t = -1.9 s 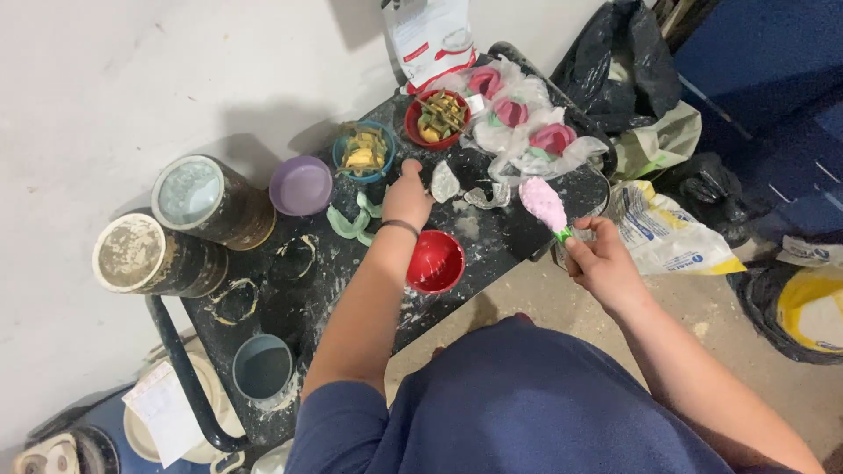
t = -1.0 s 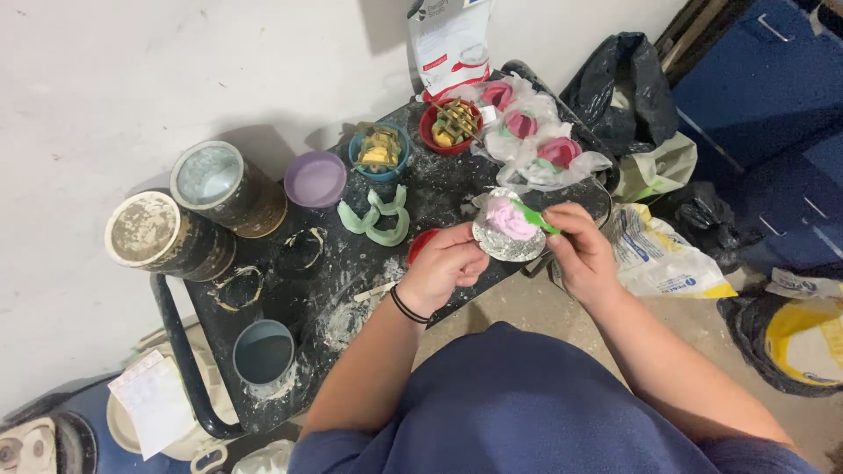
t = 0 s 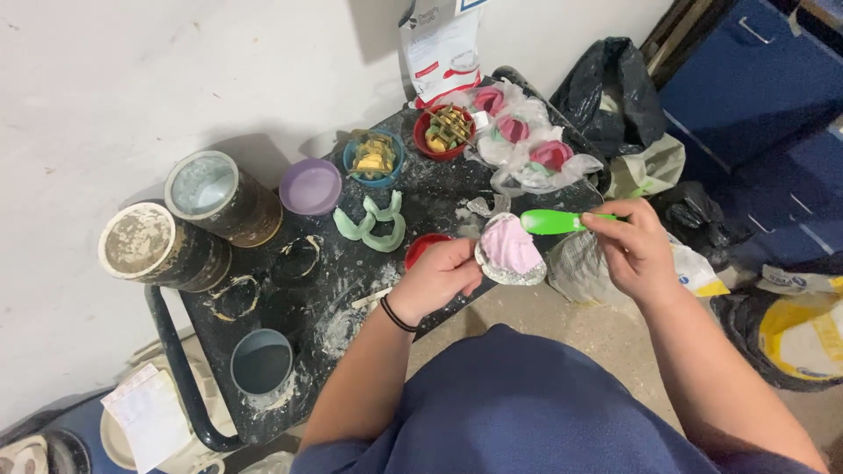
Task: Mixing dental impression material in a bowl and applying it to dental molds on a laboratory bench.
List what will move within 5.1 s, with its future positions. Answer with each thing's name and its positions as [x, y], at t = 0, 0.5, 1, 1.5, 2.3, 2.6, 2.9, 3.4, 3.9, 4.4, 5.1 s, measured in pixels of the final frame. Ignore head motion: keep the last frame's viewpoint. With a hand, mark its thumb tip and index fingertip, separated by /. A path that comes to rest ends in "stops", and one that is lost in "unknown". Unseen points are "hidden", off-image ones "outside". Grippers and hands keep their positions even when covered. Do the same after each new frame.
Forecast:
green spatula: [566, 222] [521, 246] [543, 256] [552, 254] [560, 251] [551, 252] [529, 255] [524, 222] [537, 224] [489, 247] [456, 242]
perforated metal impression tray: [510, 250] [491, 220] [478, 219] [494, 241] [492, 266] [514, 249] [477, 230] [496, 244] [496, 226] [398, 205] [356, 274]
left hand: [482, 264]/[477, 283] [474, 244]/[475, 259] [459, 244]/[466, 251] [472, 260]/[480, 265] [470, 275]/[474, 281] [485, 261]/[490, 269] [458, 248]/[463, 254] [474, 256]/[480, 265] [475, 244]/[482, 251] [388, 237]/[399, 251] [348, 292]/[358, 293]
right hand: [607, 225]/[584, 216] [569, 263]/[543, 249] [599, 256]/[567, 249] [580, 274]/[566, 256] [590, 266]/[576, 252] [560, 272]/[559, 251] [544, 277]/[539, 258] [538, 255]/[539, 228] [538, 265]/[541, 230] [515, 261]/[502, 245] [459, 277]/[463, 277]

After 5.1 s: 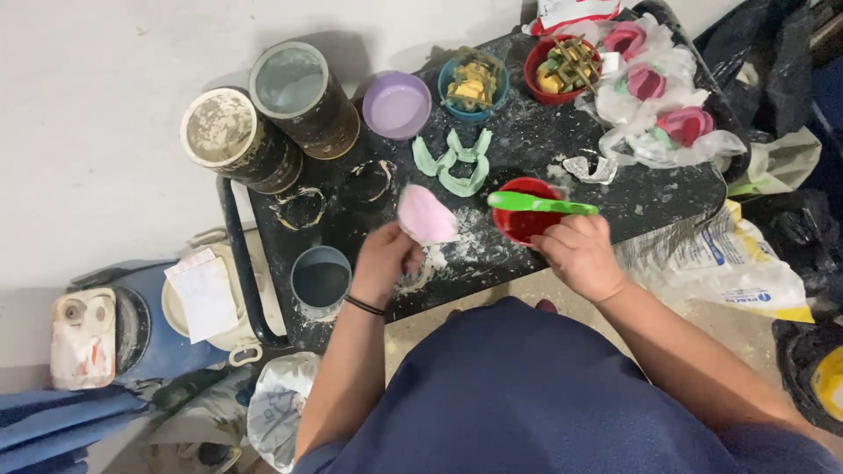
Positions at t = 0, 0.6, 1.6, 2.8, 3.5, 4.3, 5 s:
green spatula: [541, 204] [634, 176] [664, 255] stops
perforated metal impression tray: [425, 215] [453, 221] [488, 234] stops
red mixing bowl: [526, 212] [585, 203] [574, 210] stops
green and yellow dental cast on brass articulator half with crossbar: [565, 65] [565, 65] [565, 47] [555, 48] [513, 96] [573, 144] [574, 199]
green and yellow dental cast on brass articulator half with arched frame: hidden hidden hidden [593, 42] [555, 83] stops
left hand: [414, 231]/[423, 235] [436, 227]/[436, 226] [536, 126]/[524, 118] [571, 79]/[552, 54] [499, 61]/[529, 73] [536, 156]/[518, 136] [498, 267]/[478, 215]
right hand: [534, 243]/[538, 242] [589, 233]/[610, 233] [574, 10]/[589, 24] outside/[599, 6] [583, 24]/[578, 33] [601, 169]/[588, 165] [608, 217]/[595, 215]

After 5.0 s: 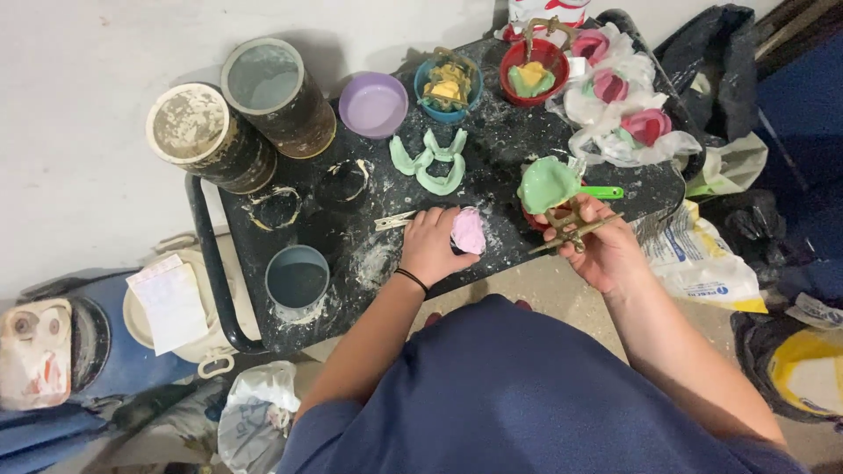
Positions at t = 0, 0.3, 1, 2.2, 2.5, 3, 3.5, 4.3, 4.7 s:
perforated metal impression tray: [466, 230] [476, 214] [505, 229] [548, 200] [555, 197] [561, 187] [625, 159] [622, 152] [560, 84]
green and yellow dental cast on brass articulator half with crossbar: [549, 188] [551, 185] [529, 228] [565, 220] [569, 217] [572, 207] [633, 186] [628, 180] [559, 126]
left hand: [477, 262]/[456, 211] [487, 248]/[465, 188] [495, 266]/[515, 192] [580, 247]/[538, 213] [584, 240]/[538, 221] [589, 226]/[554, 181] [619, 229]/[575, 142] [583, 176]/[572, 169] [547, 166]/[526, 158]
right hand: [582, 206]/[569, 205] [561, 221]/[570, 209] [536, 255]/[554, 216] [561, 244]/[590, 221] [567, 237]/[593, 216] [574, 221]/[598, 203] [597, 199]/[666, 179] [586, 191]/[672, 173] [639, 204]/[717, 146]

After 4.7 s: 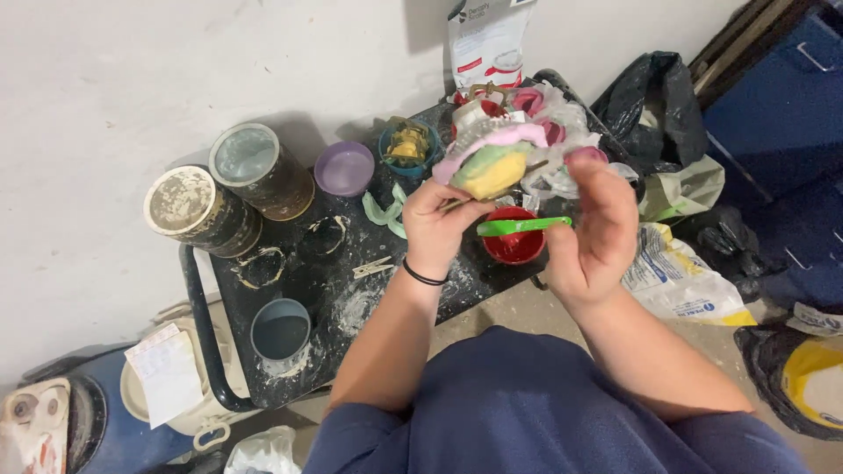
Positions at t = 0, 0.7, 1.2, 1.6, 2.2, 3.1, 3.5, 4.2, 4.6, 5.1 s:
perforated metal impression tray: [485, 137] [522, 156] [528, 155] [520, 151] [508, 143] [518, 149] [534, 152] [524, 169] stops
green and yellow dental cast on brass articulator half with crossbar: [491, 170] [527, 183] [533, 180] [525, 178] [512, 164] [540, 164] [488, 196] [515, 199] stops
left hand: [488, 205]/[468, 200] [505, 205]/[487, 198] [503, 204]/[485, 194] [491, 203]/[480, 197] [476, 194]/[465, 189] [468, 189]/[464, 188] [469, 198]/[469, 194] [475, 209]/[467, 205] [477, 211]/[468, 208] [476, 209]/[467, 199]
right hand: [547, 227]/[594, 174] [518, 265]/[616, 165] [536, 273]/[634, 168] [593, 253]/[678, 150] [562, 256]/[591, 155] [508, 272]/[517, 183] [514, 258]/[513, 225] [540, 285]/[558, 208] [536, 284]/[579, 231] [557, 286]/[641, 200]

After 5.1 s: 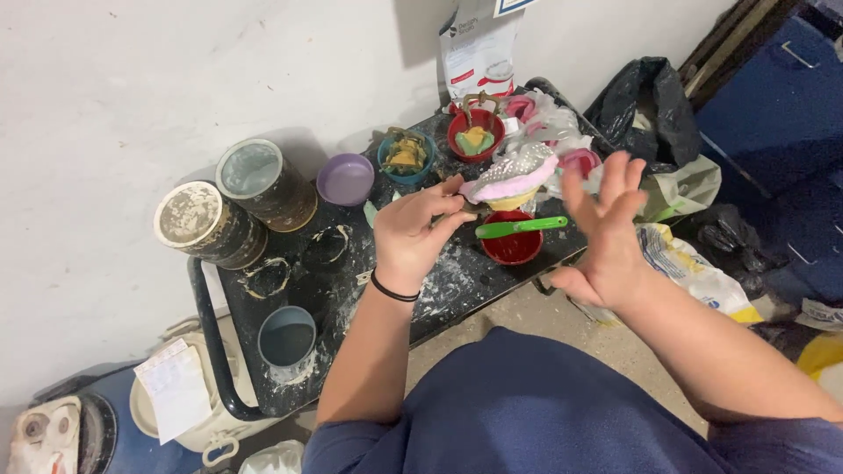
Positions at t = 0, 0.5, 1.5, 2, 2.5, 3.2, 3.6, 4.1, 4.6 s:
perforated metal impression tray: [514, 171] [514, 159] [490, 198] [522, 208] [523, 195] [528, 185] [530, 209] [521, 205] [525, 204]
green and yellow dental cast on brass articulator half with crossbar: [510, 200] [514, 188] [497, 210] [489, 220] [486, 206] [503, 198] [501, 214] stops
left hand: [470, 210]/[460, 201] [469, 199]/[458, 196] [456, 194]/[457, 219] [469, 208]/[466, 220] [459, 212]/[460, 187] [464, 200]/[475, 225] [467, 209]/[466, 234] [482, 214]/[477, 228] [482, 218]/[482, 226]
right hand: [550, 280]/[623, 192] [566, 255]/[650, 182] [490, 224]/[457, 124] [501, 204]/[475, 131] [558, 256]/[557, 197] [570, 295]/[610, 218] [609, 244]/[609, 137] [526, 243]/[602, 156] [537, 246]/[578, 166]

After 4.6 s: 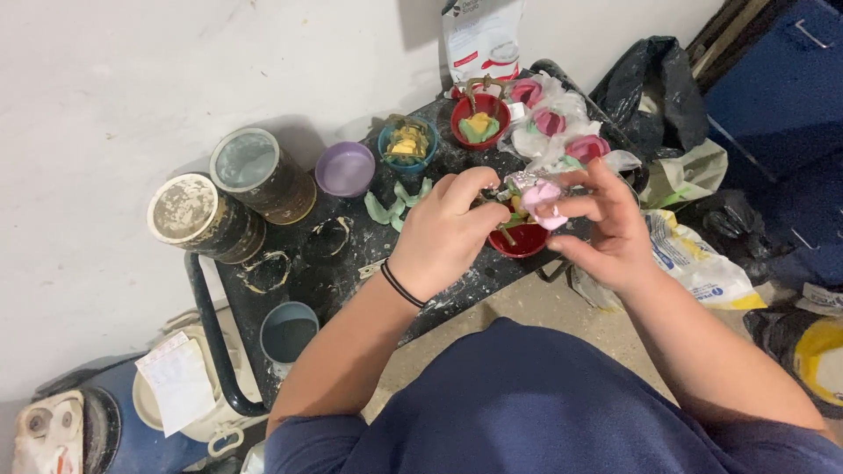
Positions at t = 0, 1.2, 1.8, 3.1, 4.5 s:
perforated metal impression tray: [539, 198] [571, 248] [564, 245] [549, 228] [545, 197]
green and yellow dental cast on brass articulator half with crossbar: [515, 205] [521, 225] [531, 221] [523, 213] [520, 200]
left hand: [493, 212]/[493, 220] [499, 214]/[492, 232] [502, 208]/[488, 239] [502, 215]/[493, 234] [484, 197]/[488, 221]
right hand: [550, 240]/[596, 156] [656, 185]/[582, 122] [642, 201]/[593, 119] [574, 262]/[596, 145] [596, 275]/[594, 176]

